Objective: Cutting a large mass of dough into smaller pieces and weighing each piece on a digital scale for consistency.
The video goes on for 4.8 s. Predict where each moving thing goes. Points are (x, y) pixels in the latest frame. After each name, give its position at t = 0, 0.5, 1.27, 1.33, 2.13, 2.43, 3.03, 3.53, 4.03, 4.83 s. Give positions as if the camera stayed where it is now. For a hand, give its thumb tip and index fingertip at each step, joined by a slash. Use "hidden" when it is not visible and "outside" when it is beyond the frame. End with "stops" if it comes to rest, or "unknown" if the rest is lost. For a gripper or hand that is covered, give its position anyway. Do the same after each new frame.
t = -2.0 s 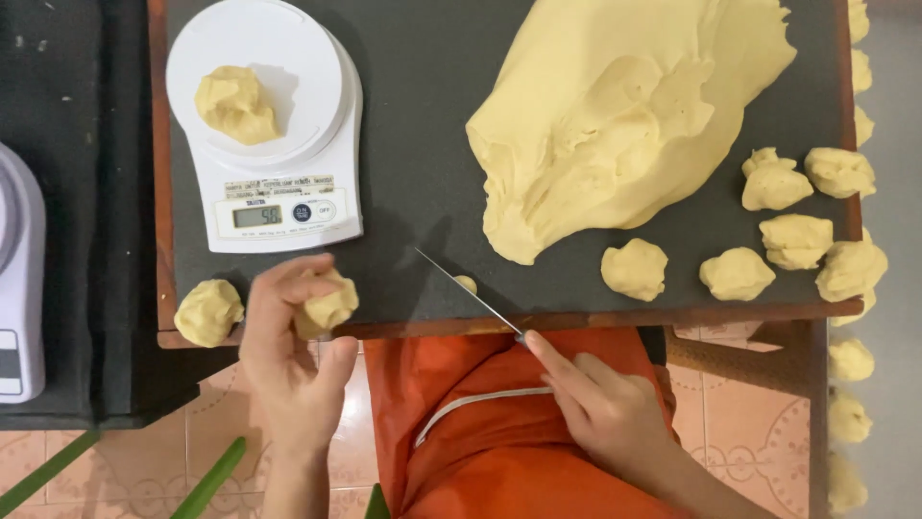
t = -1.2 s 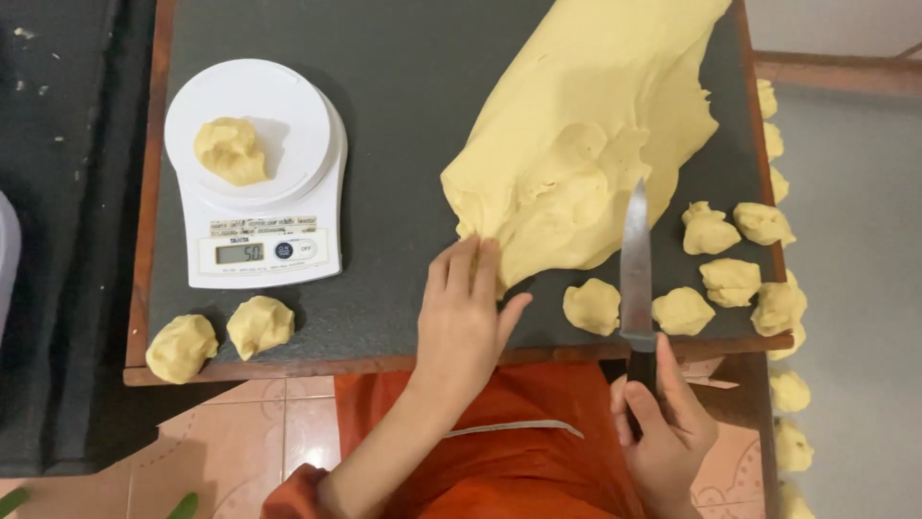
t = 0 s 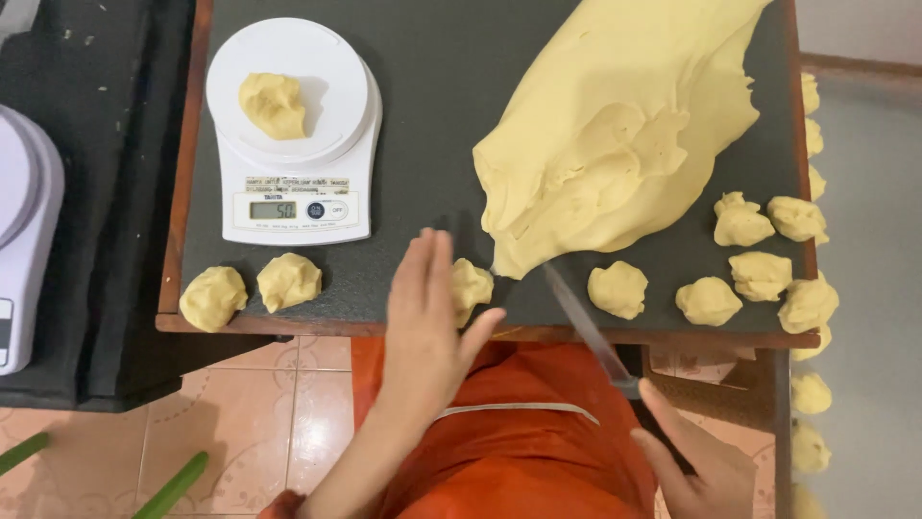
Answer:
black-handled kitchen knife: (598, 343) (600, 282) (601, 304) (605, 304) (514, 283) (508, 283) (627, 229) (616, 262) (530, 303) (494, 285)
yellow dough piece: (272, 105) (272, 105) (356, 51) (400, 80) (471, 266) (316, 214) (279, 134) (249, 69) stops
yellow dough piece: (468, 288) (243, 205) (317, 83) (317, 83) (317, 83) (317, 83) (348, 77) (307, 25) (449, 278) (198, 254)
left hand: (501, 308)/(444, 239) (232, 127)/(278, 178) (346, 54)/(344, 47) (390, 96)/(392, 80) (482, 255)/(483, 266) (253, 196)/(312, 204) (349, 98)/(314, 75) (295, 59)/outside (452, 287)/(431, 218) (139, 256)/(197, 241)
right hand: (638, 435)/(648, 385) (669, 397)/(619, 359) (656, 412)/(622, 374) (631, 426)/(624, 374) (552, 376)/(549, 332) (556, 368)/(548, 320) (631, 355)/(614, 332) (624, 355)/(647, 306) (566, 385)/(574, 347) (549, 362)/(538, 311)

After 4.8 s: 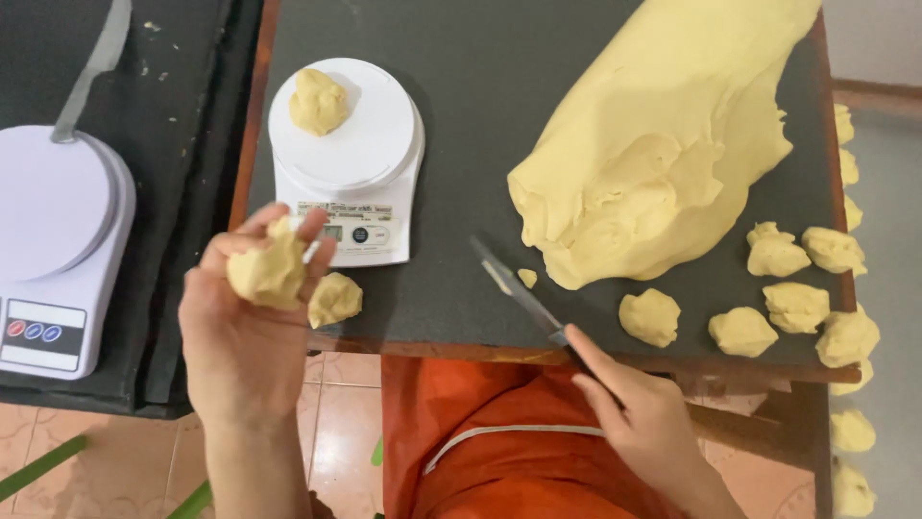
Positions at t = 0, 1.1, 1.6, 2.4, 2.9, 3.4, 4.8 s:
black-handled kitchen knife: (529, 303) (650, 275) (610, 292) (601, 311) (523, 334) (515, 317) (654, 296)
yellow dough piece: (318, 101) (318, 101) (342, 96) (500, 307) (491, 305) (390, 303) (430, 301)
yellow dough piece: (269, 268) hidden hidden (351, 124) stops
left hand: (223, 269)/(269, 256) (324, 58)/(352, 17) (314, 101)/(333, 95) (470, 333)/(508, 268) (474, 303)/(488, 322) (394, 305)/(409, 295) (539, 221)/(556, 203)
right hand: (584, 381)/(573, 329) (654, 369)/(684, 318) (639, 393)/(658, 334) (627, 392)/(644, 355) (580, 418)/(570, 379) (579, 399)/(565, 353) (679, 390)/(701, 336)

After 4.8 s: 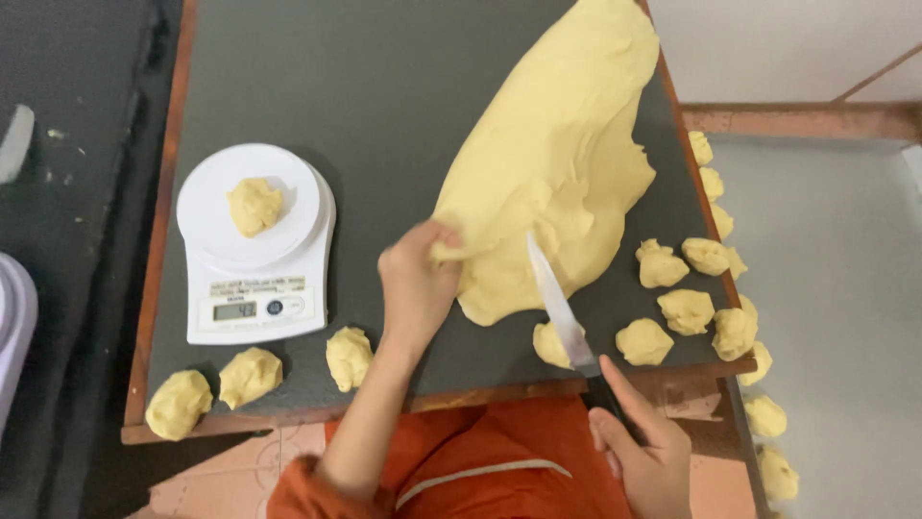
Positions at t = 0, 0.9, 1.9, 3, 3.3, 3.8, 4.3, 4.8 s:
black-handled kitchen knife: (565, 320) (514, 278) (567, 292) (574, 301) (569, 312) (452, 321) (458, 320) (538, 288)
yellow dough piece: (255, 206) (255, 206) (276, 172) (374, 275) (425, 283) (387, 310) (368, 371) (435, 372)
yellow dough piece: (447, 249) (476, 376) hidden (225, 218) stops
left hand: (448, 268)/(458, 251) (490, 400)/(493, 377) (265, 181)/(263, 166) (371, 256)/(378, 255) (441, 285)/(442, 269) (414, 302)/(417, 295) (423, 362)/(410, 351) (476, 379)/(452, 329)
right hand: (599, 405)/(611, 350) (528, 373)/(530, 351) (566, 377)/(561, 368) (569, 384)/(569, 372) (563, 397)/(568, 384) (483, 393)/(483, 332) (491, 390)/(492, 327) (545, 376)/(562, 319)

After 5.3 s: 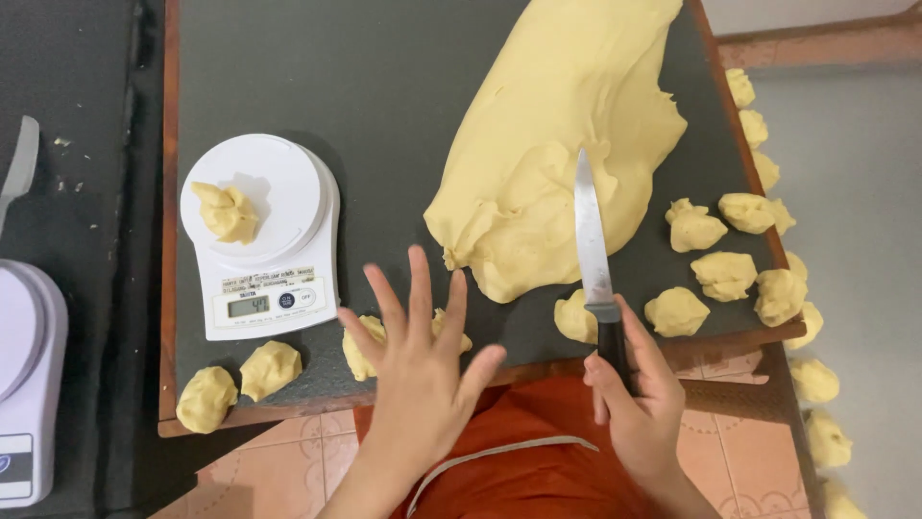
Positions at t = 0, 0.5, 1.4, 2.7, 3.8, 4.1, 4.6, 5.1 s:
black-handled kitchen knife: (595, 259) (582, 276) (426, 280) (635, 214) (548, 383) (541, 368) (567, 360) (592, 310)
yellow dough piece: (226, 212) (226, 212) (226, 212) (223, 194) (521, 353) (513, 351) (400, 277) (378, 271)
yellow dough piece: hidden (447, 246) (427, 418) (249, 163) stops
left hand: (494, 340)/(458, 274) (439, 253)/(461, 241) (397, 455)/(369, 357) (229, 221)/(212, 167) (520, 345)/(515, 359) (497, 354)/(513, 356) (381, 258)/(376, 277) (499, 243)/(502, 237)
right hand: (597, 358)/(621, 298) (589, 366)/(613, 305) (487, 354)/(445, 342) (572, 331)/(575, 288) (610, 472)/(598, 427) (616, 456)/(588, 407) (605, 437)/(608, 373) (610, 409)/(622, 339)

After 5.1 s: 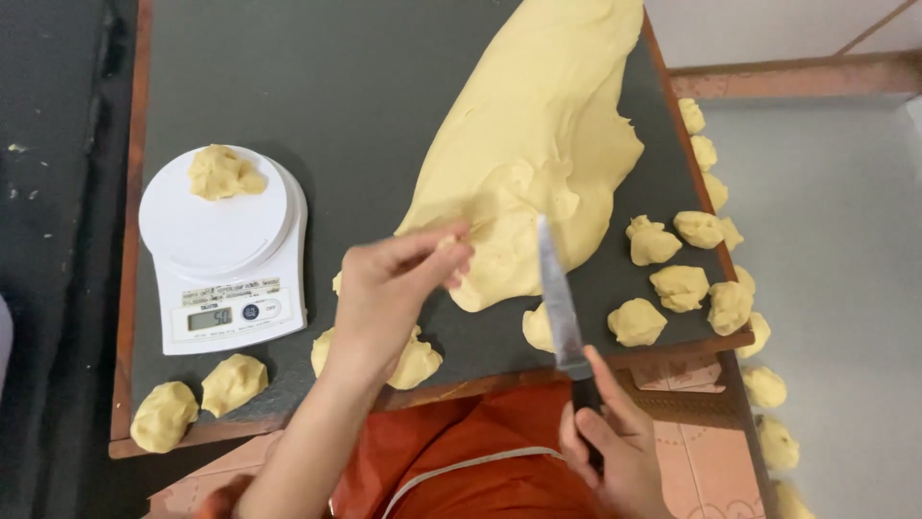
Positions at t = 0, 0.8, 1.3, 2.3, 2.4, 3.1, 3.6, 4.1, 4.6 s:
black-handled kitchen knife: (563, 320) (514, 237) (422, 306) (514, 262) (587, 256) (657, 256) (542, 367) (511, 367) (521, 294)
yellow dough piece: (223, 173) (223, 173) (223, 173) (223, 173) (223, 173) (256, 164) (510, 371) (492, 358) (101, 265)
yellow dough piece: hidden (496, 289) (559, 401) (397, 403) (331, 371) (246, 258) (200, 196) stops
left hand: (474, 254)/(477, 248) (491, 298)/(497, 296) (572, 432)/(558, 406) (412, 354)/(425, 347) (339, 310)/(363, 312) (242, 172)/(236, 154) (505, 399)/(509, 335) (485, 366)/(488, 358) (75, 201)/(81, 206)
right hand: (581, 415)/(591, 348) (533, 326)/(541, 275) (528, 381)/(541, 376) (470, 364)/(473, 357) (513, 341)/(509, 350) (583, 333)/(584, 340) (576, 437)/(580, 390) (572, 456)/(548, 415) (555, 374)/(557, 325)

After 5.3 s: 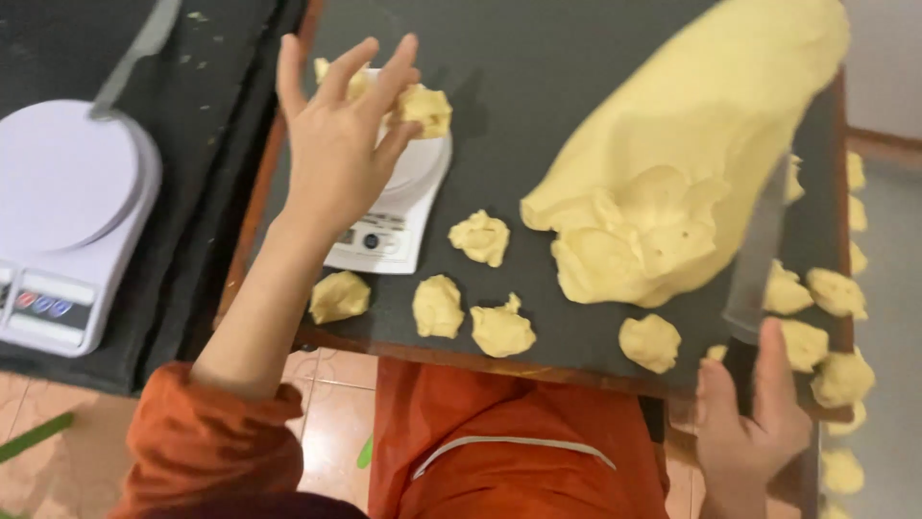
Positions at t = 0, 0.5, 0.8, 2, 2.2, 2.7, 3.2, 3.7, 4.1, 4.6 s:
black-handled kitchen knife: (753, 281) (621, 383) (595, 375) (781, 277) (784, 283) (761, 342) (700, 355) (565, 324) (752, 334) (781, 369)
yellow dough piece: (343, 79) (343, 79) (347, 82) (360, 89) (377, 86) (512, 279) (575, 286) (549, 341) (610, 360) (590, 368)
yellow dough piece: (422, 111) (589, 343) (585, 340) hidden hidden (366, 147) stops
left hand: (419, 121)/(415, 61) (578, 362)/(588, 315) (568, 335)/(578, 342) (335, 96)/(338, 85) (369, 105)/(368, 81) (499, 260)/(545, 233) (544, 303)/(569, 319) (559, 322)/(573, 322) (626, 361)/(608, 368) (651, 306)/(645, 220)
right hand: (717, 365)/(774, 328) (638, 469)/(653, 427) (635, 477)/(630, 426) (699, 373)/(726, 349) (728, 410)/(746, 379) (725, 418)/(784, 395) (685, 430)/(734, 408) (580, 402)/(597, 350) (723, 422)/(777, 381) (733, 442)/(799, 414)

